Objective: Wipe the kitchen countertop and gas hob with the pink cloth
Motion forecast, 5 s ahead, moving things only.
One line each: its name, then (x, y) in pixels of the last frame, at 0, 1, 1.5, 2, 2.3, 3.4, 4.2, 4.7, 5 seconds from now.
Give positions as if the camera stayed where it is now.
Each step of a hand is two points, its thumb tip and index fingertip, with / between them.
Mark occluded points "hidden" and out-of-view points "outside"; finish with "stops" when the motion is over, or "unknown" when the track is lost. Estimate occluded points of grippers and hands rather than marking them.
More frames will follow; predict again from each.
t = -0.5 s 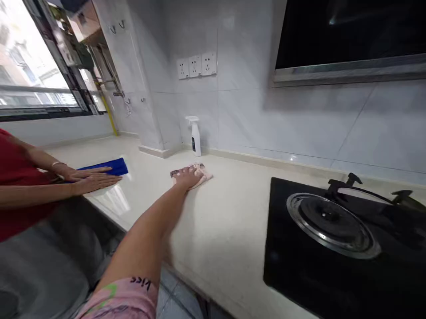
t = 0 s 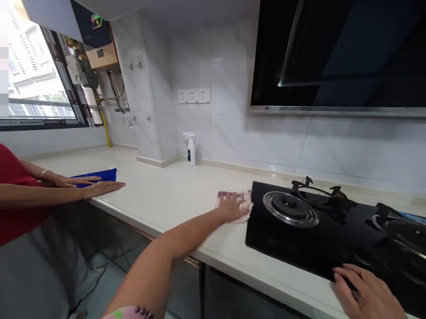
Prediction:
pink cloth: (238, 205) (225, 212) (222, 223) (155, 211) (192, 231) (255, 269) (299, 283) outside outside
left hand: (250, 211)/(246, 202) (233, 214)/(231, 208) (225, 226)/(224, 213) (160, 211)/(159, 205) (196, 235)/(194, 223) (246, 295)/(248, 251) (235, 229)/(235, 222) (237, 233)/(233, 224) (238, 233)/(235, 224)
right hand: (339, 285)/(333, 273) (334, 274)/(330, 263) unknown

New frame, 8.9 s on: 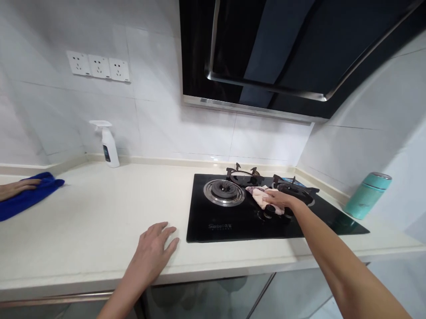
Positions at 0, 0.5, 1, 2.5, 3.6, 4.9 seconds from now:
pink cloth: (265, 198) (267, 200) (249, 196) (292, 204) (231, 213) (309, 232)
right hand: (261, 199)/(261, 195) (272, 211)/(264, 197) (250, 206)/(249, 196) (288, 202)/(287, 201) (218, 223)/(220, 211) (305, 230)/(311, 227)

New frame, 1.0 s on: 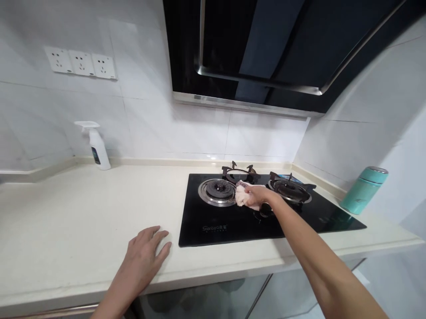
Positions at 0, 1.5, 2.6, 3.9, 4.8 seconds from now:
pink cloth: (245, 195) (289, 201) (227, 214) (306, 230) (283, 242)
right hand: (247, 205)/(245, 195) (284, 199)/(284, 198) (213, 224)/(215, 211) (302, 228)/(308, 224) (299, 221)/(294, 227)

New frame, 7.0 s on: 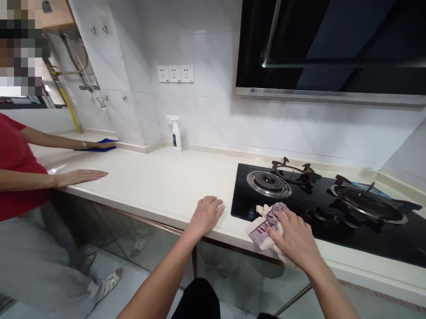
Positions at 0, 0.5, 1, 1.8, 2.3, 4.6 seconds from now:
pink cloth: (270, 229) (235, 216) (223, 210) (234, 212) (233, 212) (236, 214)
left hand: (222, 207)/(223, 204) (224, 206)/(223, 195) (221, 202)/(222, 192) (231, 217)/(227, 195) (230, 216)/(226, 198) (233, 219)/(227, 200)
right hand: (272, 226)/(274, 214) (232, 209)/(236, 198) (219, 205)/(219, 194) (263, 224)/(263, 211) (263, 223)/(263, 211) (288, 229)/(284, 227)

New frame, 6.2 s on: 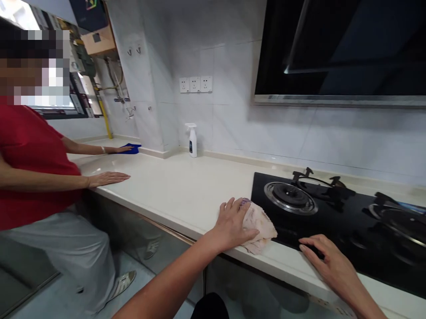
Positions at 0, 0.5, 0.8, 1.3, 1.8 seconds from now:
pink cloth: (255, 226) (264, 223) (265, 225) (228, 211) (229, 214)
left hand: (256, 235)/(253, 207) (290, 244)/(274, 215) (275, 238)/(272, 222) (228, 216)/(228, 208) (232, 222)/(232, 214)

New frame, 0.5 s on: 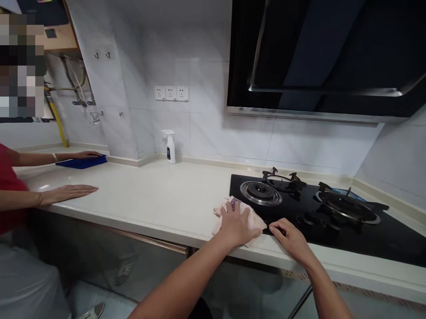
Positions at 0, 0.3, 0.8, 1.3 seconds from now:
pink cloth: (241, 219) (242, 220) (209, 214) (210, 216)
left hand: (262, 232)/(249, 211) (250, 230)/(248, 217) (209, 218)/(208, 211) (213, 223)/(213, 215)

